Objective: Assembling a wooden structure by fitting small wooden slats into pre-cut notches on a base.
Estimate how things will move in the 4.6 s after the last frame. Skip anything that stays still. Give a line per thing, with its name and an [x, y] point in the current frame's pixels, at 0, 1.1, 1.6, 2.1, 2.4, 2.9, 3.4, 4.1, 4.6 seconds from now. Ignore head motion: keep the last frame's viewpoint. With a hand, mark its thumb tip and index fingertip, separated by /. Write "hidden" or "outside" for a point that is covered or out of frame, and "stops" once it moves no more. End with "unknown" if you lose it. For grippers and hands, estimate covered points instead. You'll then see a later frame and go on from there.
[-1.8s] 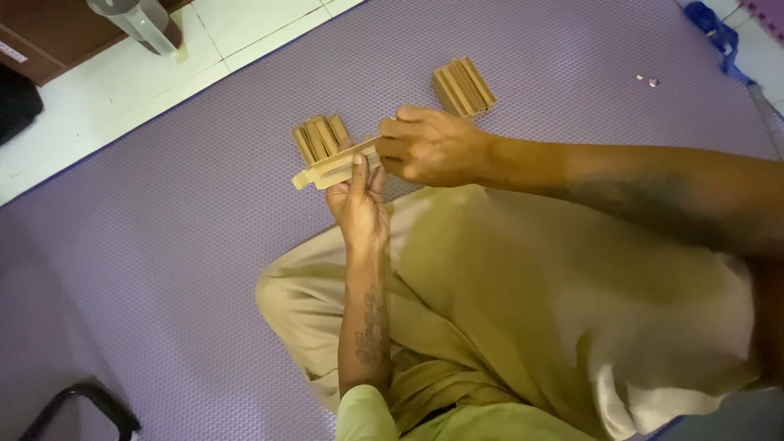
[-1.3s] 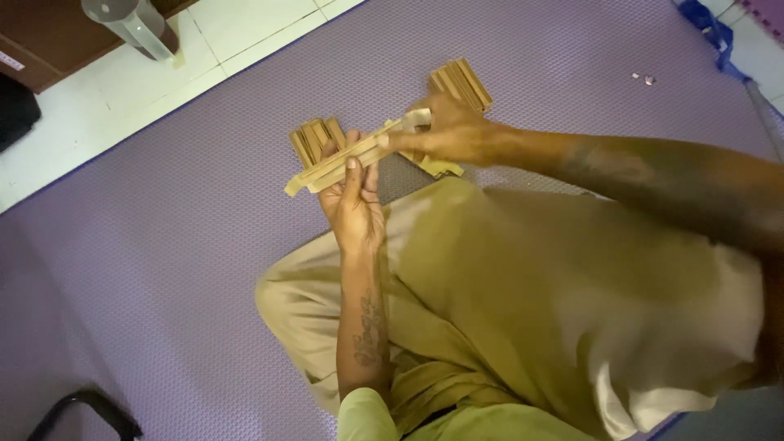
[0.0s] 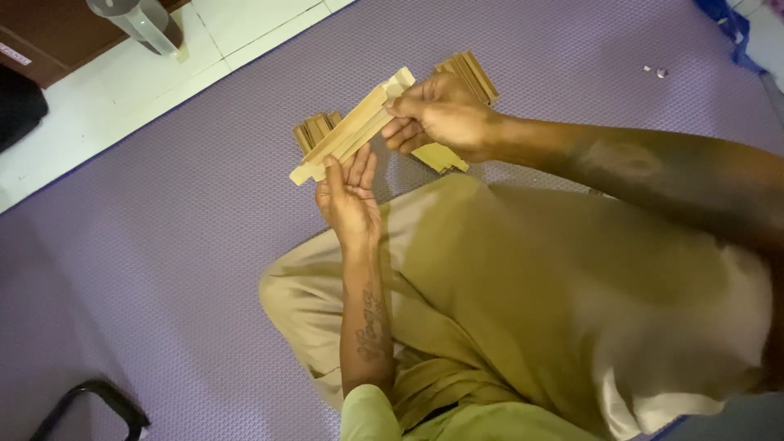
tan creased cardboard strip with end tabs: [355, 127] [363, 153] [360, 151] [355, 153] [358, 150] [353, 153] [357, 153] [354, 148] [365, 142]
left hand: [331, 159]/[347, 147] [367, 153]/[356, 147] [364, 147]/[356, 140] [359, 152]/[347, 141] [360, 153]/[354, 151] [357, 159]/[353, 152] [361, 165]/[371, 174] [363, 163]/[372, 180] [351, 160]/[363, 186]
right hand: [387, 110]/[384, 124] [386, 155]/[379, 149] [399, 142]/[377, 150] [378, 157]/[374, 163] [372, 158]/[374, 155] [371, 162]/[367, 162] [378, 163]/[378, 163] [385, 149]/[363, 167] [395, 158]/[400, 142]

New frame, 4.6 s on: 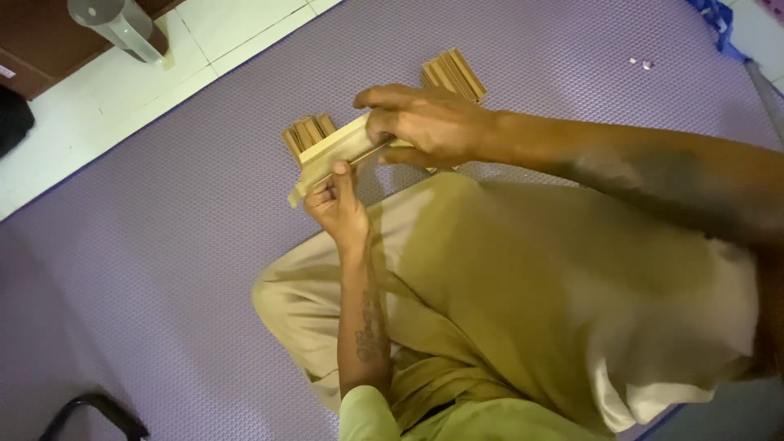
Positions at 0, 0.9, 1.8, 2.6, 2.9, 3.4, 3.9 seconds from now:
tan creased cardboard strip with end tabs: [353, 143] [339, 156] [333, 161] [340, 154] [335, 151] [340, 146] [340, 152]
left hand: [340, 161]/[353, 187] [330, 164]/[319, 155] [338, 161]/[326, 157] [299, 156]/[314, 158] [317, 158]/[323, 159] [314, 143]/[333, 150] [300, 158]/[322, 159]
right hand: [383, 158]/[388, 142] [382, 166]/[392, 133] [373, 165]/[372, 114] [375, 157]/[394, 166] [376, 153]/[390, 166] [384, 148]/[397, 162] [378, 151]/[387, 163]

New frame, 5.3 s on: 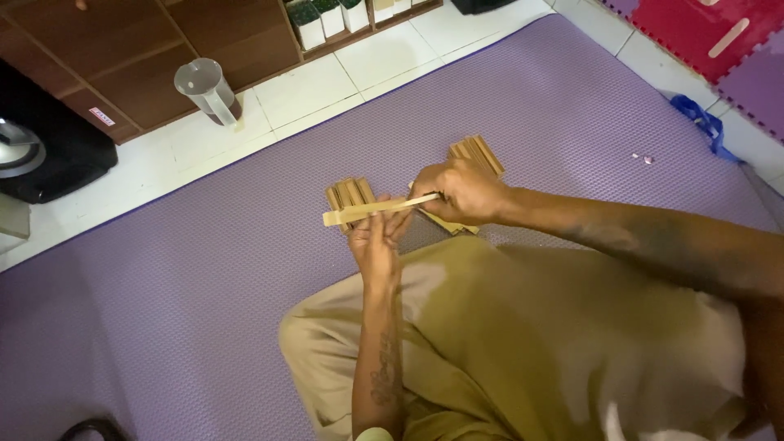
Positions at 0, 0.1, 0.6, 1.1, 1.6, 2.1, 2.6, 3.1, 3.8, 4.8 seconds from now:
tan creased cardboard strip with end tabs: [385, 207] [386, 207] [386, 213] [387, 211] [391, 209] [394, 218] [397, 217] [398, 214] [396, 213] [389, 216]
left hand: [377, 209]/[387, 197] [371, 210]/[386, 196] [381, 210]/[376, 206] [389, 210]/[382, 200] [395, 209]/[388, 205] [382, 210]/[385, 223] [375, 212]/[391, 204] [387, 211]/[389, 202] [393, 209]/[385, 203] [397, 210]/[388, 194]
right hand: [419, 204]/[417, 206] [421, 204]/[410, 207] [414, 214]/[412, 211] [412, 211]/[410, 205] [415, 200]/[413, 201] [418, 214]/[416, 214] [422, 213]/[410, 217] [421, 211]/[419, 214] [435, 215]/[440, 216] [410, 212]/[407, 208]

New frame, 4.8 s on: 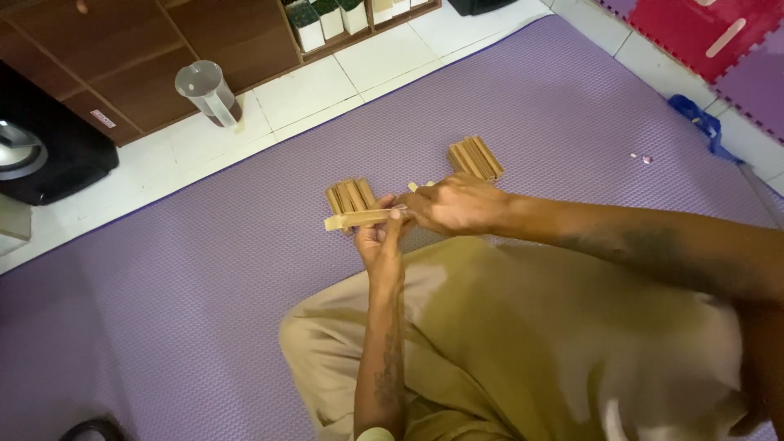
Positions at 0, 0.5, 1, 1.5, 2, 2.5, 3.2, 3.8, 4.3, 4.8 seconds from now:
left hand: [397, 209]/[389, 193] [385, 212]/[385, 197] [385, 216]/[383, 202] [395, 215]/[382, 198] [395, 212]/[389, 205] [395, 218]/[378, 206] [375, 213]/[366, 207] [385, 213]/[371, 200] [397, 214]/[379, 199] [391, 212]/[372, 198]
right hand: [410, 210]/[407, 206] [412, 207]/[417, 213] [413, 208]/[421, 215] [411, 223]/[417, 214] [412, 220]/[412, 211] [413, 209]/[426, 219] [413, 215]/[432, 231] [407, 206]/[411, 215] [411, 196]/[404, 195] [403, 204]/[404, 207]

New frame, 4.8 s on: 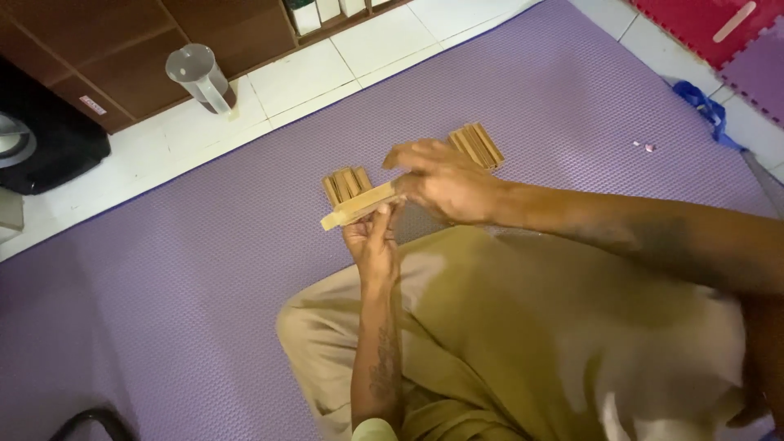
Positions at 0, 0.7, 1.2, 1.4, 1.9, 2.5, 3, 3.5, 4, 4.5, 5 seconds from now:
tan creased cardboard strip with end tabs: [387, 196] [387, 203] [389, 205] [391, 202] [389, 198] [395, 211] [399, 208] [402, 213] [404, 202] [426, 218] [429, 229]
left hand: [390, 201]/[370, 187] [385, 201]/[372, 191] [384, 197]/[382, 199] [361, 204]/[377, 217] [356, 195]/[368, 204] [393, 206]/[389, 200] [408, 206]/[407, 203] [403, 207]/[400, 199] [398, 204]/[385, 182] [416, 219]/[388, 184] [404, 214]/[390, 197]
right hand: [402, 193]/[403, 197] [412, 206]/[412, 179] [418, 209]/[438, 219] [423, 207]/[441, 221] [418, 201]/[445, 218] [405, 206]/[409, 205] [417, 206]/[422, 207] [414, 209]/[422, 214] [429, 212]/[404, 195] [422, 200]/[398, 183] [421, 202]/[405, 200]

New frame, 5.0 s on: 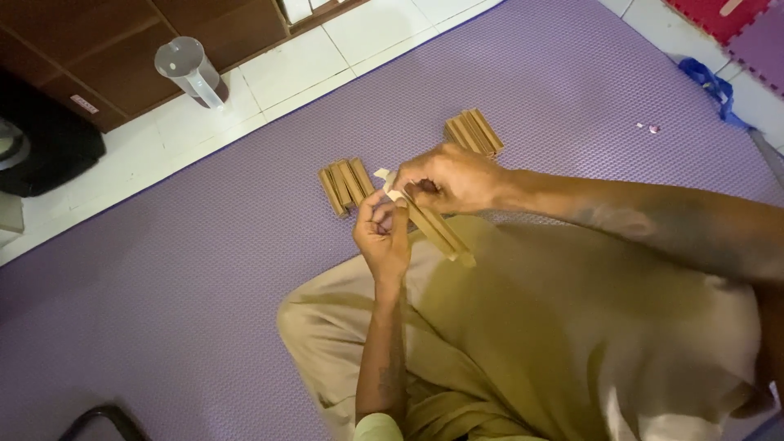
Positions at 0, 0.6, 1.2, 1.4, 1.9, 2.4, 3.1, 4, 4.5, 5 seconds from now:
left hand: [400, 206]/[386, 190] [399, 214]/[385, 201] [402, 204]/[399, 206] [395, 203]/[372, 192] [406, 201]/[385, 187] [405, 208]/[396, 197] [422, 203]/[412, 192] [416, 201]/[383, 173] [402, 204]/[394, 198] [396, 199]/[389, 190]
right hand: [417, 194]/[400, 192] [411, 206]/[413, 205] [414, 198]/[390, 174] [413, 193]/[384, 171] [407, 189]/[411, 188] [410, 189]/[410, 196] [406, 190]/[418, 194] [410, 183]/[399, 150] [417, 197]/[404, 207] [408, 181]/[381, 155]

